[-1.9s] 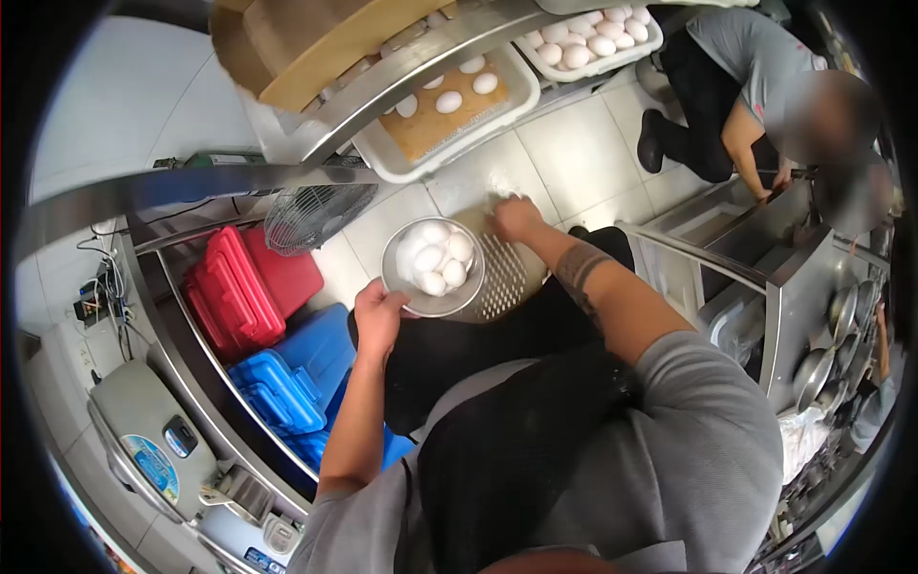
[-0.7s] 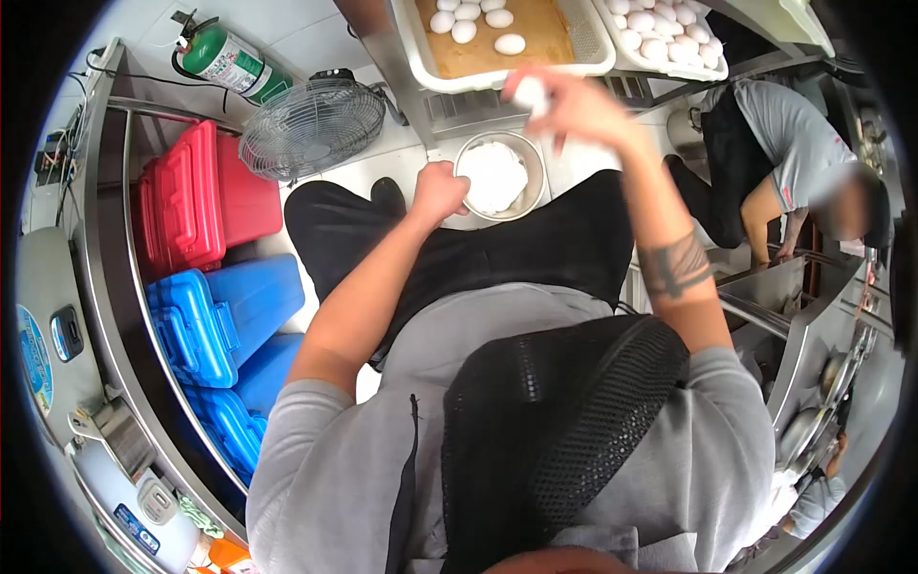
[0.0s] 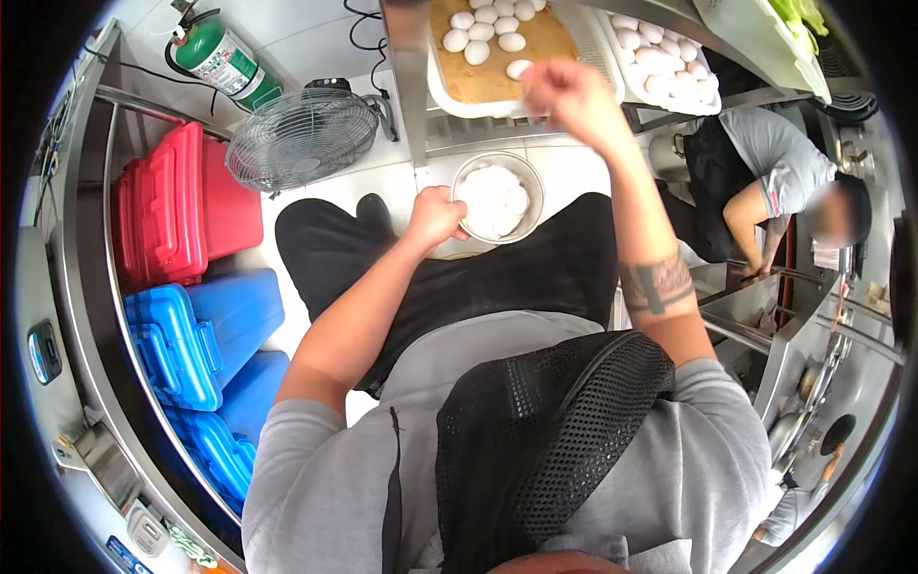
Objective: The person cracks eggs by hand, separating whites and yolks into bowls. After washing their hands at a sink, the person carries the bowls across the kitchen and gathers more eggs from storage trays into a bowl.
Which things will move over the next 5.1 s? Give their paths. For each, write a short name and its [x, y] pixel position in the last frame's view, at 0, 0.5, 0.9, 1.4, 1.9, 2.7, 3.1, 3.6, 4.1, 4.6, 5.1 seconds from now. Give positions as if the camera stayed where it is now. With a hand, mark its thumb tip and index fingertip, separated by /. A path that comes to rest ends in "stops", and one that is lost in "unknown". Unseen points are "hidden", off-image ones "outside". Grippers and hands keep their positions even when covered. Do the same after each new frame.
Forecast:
handful of white eggs: [519, 67] [522, 63] [491, 186] hidden hidden hidden hidden hidden hidden hidden hidden
handful of white eggs: [470, 43] [470, 43] [470, 43] [470, 43] [458, 38] [531, 117] [486, 202] hidden hidden hidden hidden
right hand: [524, 98]/[518, 86] [507, 37]/[515, 15] [498, 199]/[483, 172] [482, 47]/[474, 31] [449, 40]/[453, 17] [541, 147]/[506, 107] [503, 226]/[478, 216] [495, 21]/[513, 6] [484, 20]/[502, 5] [488, 15]/[506, 4] [475, 30]/[491, 18]

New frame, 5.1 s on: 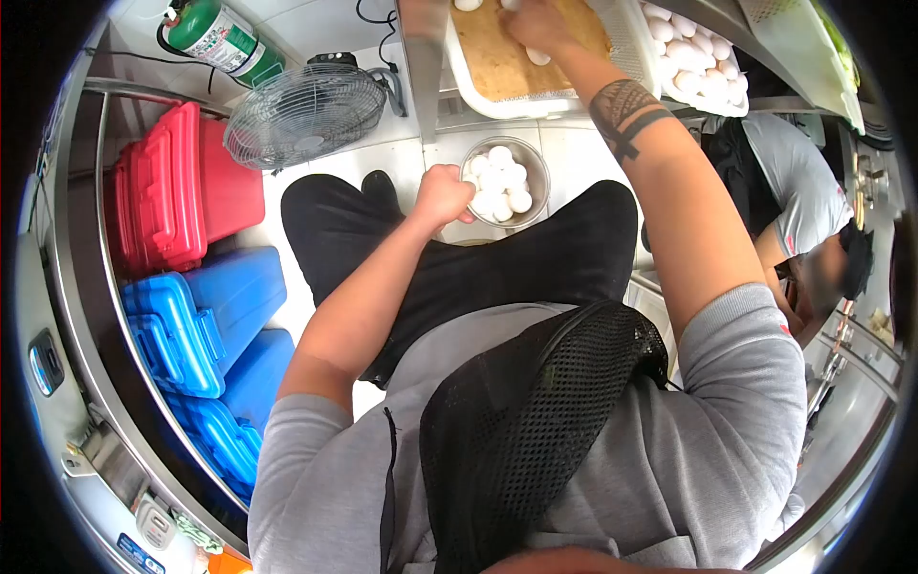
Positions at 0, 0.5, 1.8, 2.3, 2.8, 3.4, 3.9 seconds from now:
handful of white eggs: [514, 7] [586, 32] [526, 175] hidden hidden hidden hidden
handful of white eggs: hidden hidden hidden outside [484, 12] [501, 37] [509, 30]
right hand: [496, 9]/outside outside [527, 185]/[526, 158] [487, 24]/outside [468, 10]/outside [504, 52]/[497, 29] [514, 55]/[505, 25]

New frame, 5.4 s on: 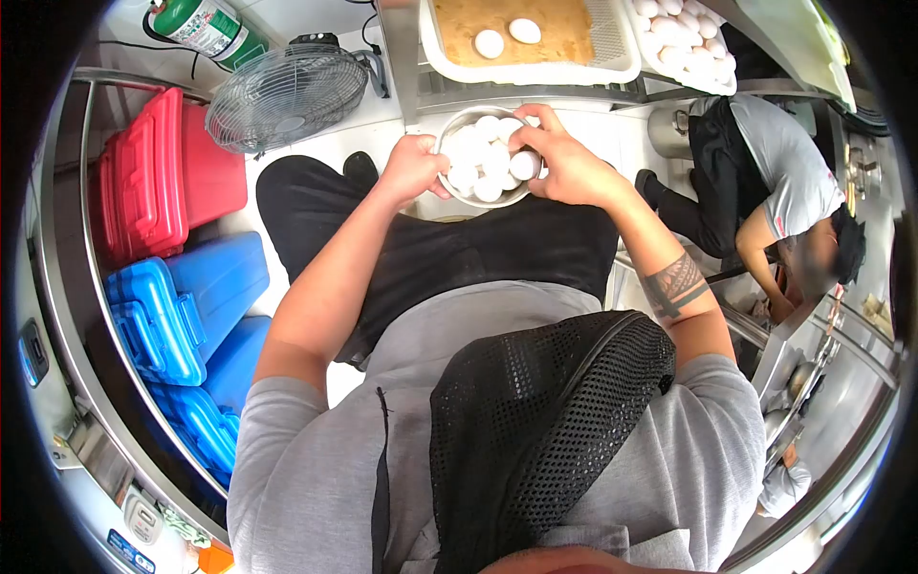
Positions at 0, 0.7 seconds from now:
right hand: [537, 179]/[517, 151] [479, 58]/[483, 17]

